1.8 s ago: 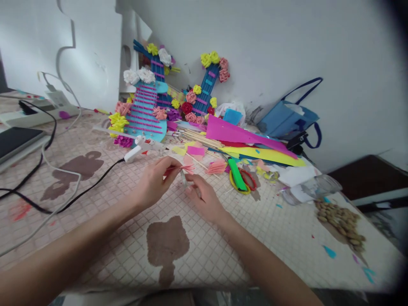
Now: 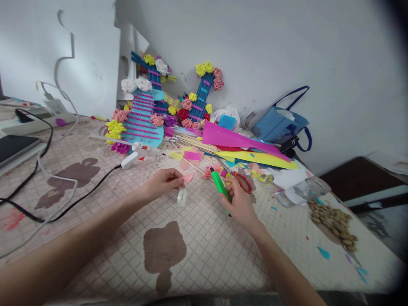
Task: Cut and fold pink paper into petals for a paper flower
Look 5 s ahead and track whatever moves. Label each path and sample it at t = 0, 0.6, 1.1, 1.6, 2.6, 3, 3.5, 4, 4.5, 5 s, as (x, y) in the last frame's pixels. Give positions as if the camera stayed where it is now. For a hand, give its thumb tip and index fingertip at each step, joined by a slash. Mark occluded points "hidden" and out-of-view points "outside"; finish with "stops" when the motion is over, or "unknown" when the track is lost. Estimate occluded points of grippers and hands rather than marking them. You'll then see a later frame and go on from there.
green utility knife: (221, 187) (223, 172) (228, 172) (229, 172) (216, 175) stops
yellow and red scissors: (237, 180) (237, 180) (237, 180) (237, 180) (237, 180) (230, 179) (235, 179) (237, 170) (216, 202) (216, 199)
small roll of tape: (182, 197) (183, 197) (178, 194) (174, 191) (174, 191) (174, 191) (174, 191) (174, 191) (174, 191) (177, 188)
stack of pink paper pieces: (210, 172) (210, 172) (218, 172) (218, 169) hidden hidden hidden hidden hidden hidden
left hand: (186, 180)/(183, 184) (183, 183)/(179, 185) (215, 180)/(213, 171) (215, 170)/(212, 169) (203, 164)/(204, 164) (183, 167)/(181, 167) (179, 177)/(177, 177) stops
right hand: (223, 195)/(223, 182) (222, 172)/(224, 165) (228, 173)/(229, 166) (228, 173)/(230, 165) (215, 177)/(217, 169) (230, 179)/(235, 177) (232, 180)/(239, 182) (232, 177)/(233, 173) (212, 211)/(214, 197) (212, 208)/(215, 195)

